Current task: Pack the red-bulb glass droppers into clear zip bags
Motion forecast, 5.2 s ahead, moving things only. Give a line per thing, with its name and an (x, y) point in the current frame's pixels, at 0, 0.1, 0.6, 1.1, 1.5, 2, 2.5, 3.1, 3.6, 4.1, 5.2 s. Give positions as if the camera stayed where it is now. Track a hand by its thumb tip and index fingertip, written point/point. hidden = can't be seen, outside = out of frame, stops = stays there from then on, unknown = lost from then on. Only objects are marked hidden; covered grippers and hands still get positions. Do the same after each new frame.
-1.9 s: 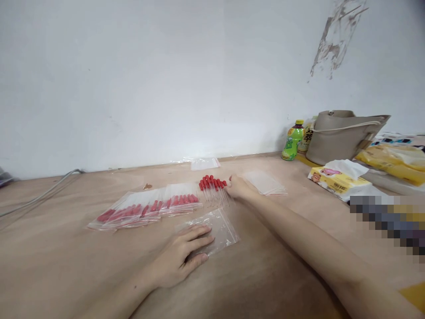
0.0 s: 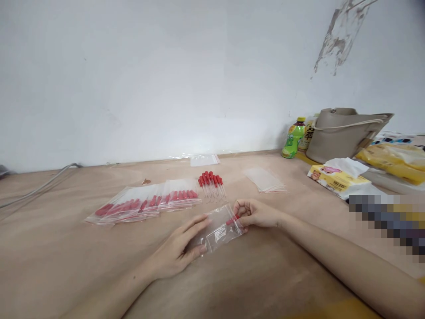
red-bulb glass dropper: (222, 228) (222, 228) (220, 238) stops
red-bulb glass dropper: hidden hidden hidden hidden (221, 188) (233, 186) (247, 201) (232, 220) (220, 223) (216, 235) (216, 236)
red-bulb glass dropper: hidden hidden hidden hidden hidden hidden (232, 187) (232, 187) (232, 187) (232, 187) (246, 180)
left hand: (203, 248)/(212, 223) (201, 249)/(210, 227) (201, 250)/(203, 242) (200, 249)/(207, 239) (201, 250)/(212, 236) (202, 251)/(212, 235) (202, 253)/(212, 234) (201, 250)/(210, 224) (202, 251)/(212, 225) (202, 251)/(211, 225) (202, 252)/(213, 230)
right hand: (236, 226)/(237, 217) (237, 228)/(237, 219) (237, 235)/(237, 239) (240, 212)/(244, 212) (218, 183)/(224, 178) (227, 185)/(229, 178) (244, 193)/(249, 183) (245, 216)/(246, 213) (234, 219)/(236, 219) (234, 228)/(233, 232) (241, 179)/(241, 180)

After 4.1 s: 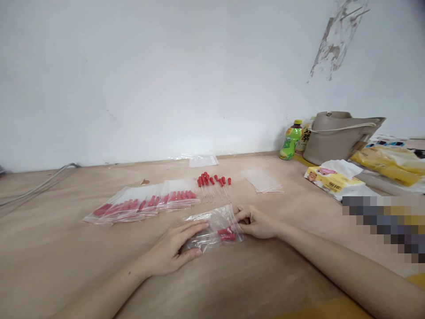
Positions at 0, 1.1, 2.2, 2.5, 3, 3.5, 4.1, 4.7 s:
red-bulb glass dropper: (230, 188) (244, 180) (215, 231) (211, 231) stops
red-bulb glass dropper: hidden hidden (225, 187) (225, 187) (226, 185) (230, 184) (239, 201) (231, 221)
right hand: (232, 227)/(230, 232) (239, 180)/(239, 180) (232, 225)/(230, 224) (234, 223)/(231, 225) (223, 181)/(229, 185) (225, 175)/(228, 179) (245, 193)/(246, 190) (246, 220)/(244, 215)

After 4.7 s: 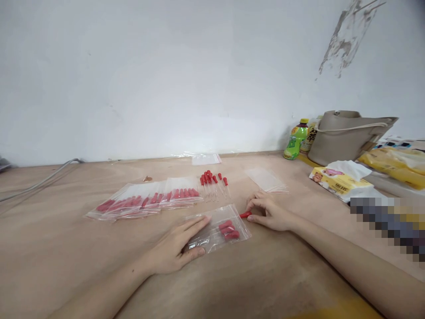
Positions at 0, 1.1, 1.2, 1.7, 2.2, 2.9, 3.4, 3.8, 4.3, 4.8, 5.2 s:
red-bulb glass dropper: (234, 220) (218, 222) (216, 223) (215, 228) stops
red-bulb glass dropper: (227, 187) (227, 187) (227, 187) (227, 187) (232, 187) (245, 197) (240, 205) (231, 215) (224, 218) (219, 219) (216, 221)
left hand: (202, 249)/(210, 219) (203, 249)/(214, 222) (204, 249)/(214, 222) (203, 250)/(213, 223) (203, 249)/(215, 228) (204, 250)/(215, 227) (204, 254)/(213, 220) (204, 254)/(214, 223) stops
right hand: (249, 219)/(248, 214) (231, 213)/(229, 216) (229, 214)/(226, 217) (236, 193)/(236, 193) (226, 188)/(226, 174) (245, 193)/(256, 186) (250, 196)/(254, 195) (243, 212)/(242, 208) (237, 214)/(238, 211) (234, 210)/(233, 210) (234, 209)/(229, 211)

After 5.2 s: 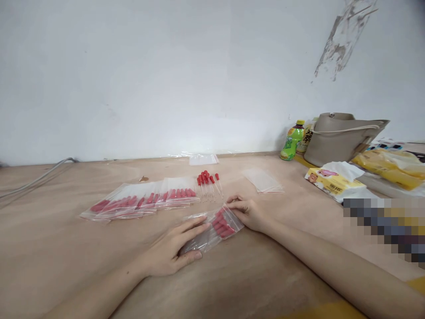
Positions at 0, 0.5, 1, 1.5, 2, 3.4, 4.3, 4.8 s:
clear zip bag: (213, 229) (213, 229) (214, 229) (214, 229) (215, 229) (137, 192) (130, 197) (130, 197)
clear zip bag: hidden hidden hidden hidden (263, 180) (259, 179) (254, 179) (231, 195)
right hand: (230, 209)/(225, 211) (229, 213)/(227, 215) (230, 215)/(233, 213) (228, 217)/(223, 214) (230, 206)/(235, 209) (258, 186)/(264, 183) (252, 189)/(257, 187) (244, 202)/(251, 203)

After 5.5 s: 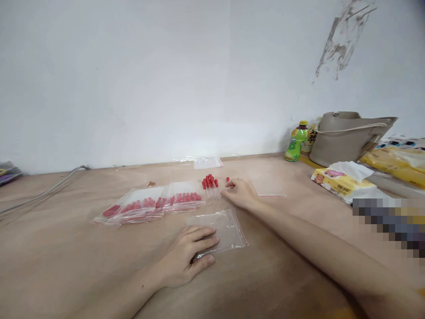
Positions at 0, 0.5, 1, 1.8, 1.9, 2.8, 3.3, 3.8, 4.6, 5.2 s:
red-bulb glass dropper: (228, 187) (228, 189) (239, 188) (247, 205) (249, 205) (239, 224) (229, 229) (231, 231) (220, 241) (222, 243)
left hand: (212, 259)/(222, 240) (211, 259)/(222, 241) (210, 254)/(223, 240) (211, 257)/(222, 238) (211, 257)/(222, 238) (211, 256)/(222, 238) (211, 257)/(225, 242) (206, 245)/(215, 222) (209, 251)/(217, 228) (208, 250)/(206, 248)
right hand: (222, 192)/(226, 189) (223, 186)/(225, 190) (238, 188)/(238, 190) (249, 197)/(246, 201) (253, 196)/(254, 191) (249, 225)/(250, 221) (242, 231)/(239, 228) (243, 233)/(240, 229) (238, 238)/(237, 238) (236, 232)/(235, 223)

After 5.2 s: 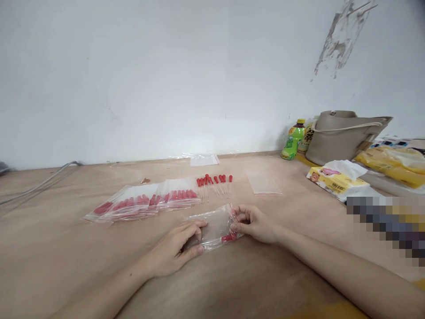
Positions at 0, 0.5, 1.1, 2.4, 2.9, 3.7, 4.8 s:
red-bulb glass dropper: (225, 185) (225, 185) (239, 189) (216, 234) stops
red-bulb glass dropper: (230, 186) (230, 186) (230, 186) (230, 186) (237, 191) (242, 212) (227, 224)
left hand: (202, 248)/(200, 246) (203, 249)/(215, 235) (203, 248)/(215, 233) (203, 248)/(213, 223) (204, 249)/(216, 230) (203, 249)/(213, 223) (202, 249)/(209, 219)
right hand: (231, 229)/(230, 221) (236, 182)/(238, 184) (239, 179)/(239, 172) (230, 227)/(235, 230) (241, 187)/(238, 188) (247, 209)/(248, 213) (239, 223)/(236, 219)

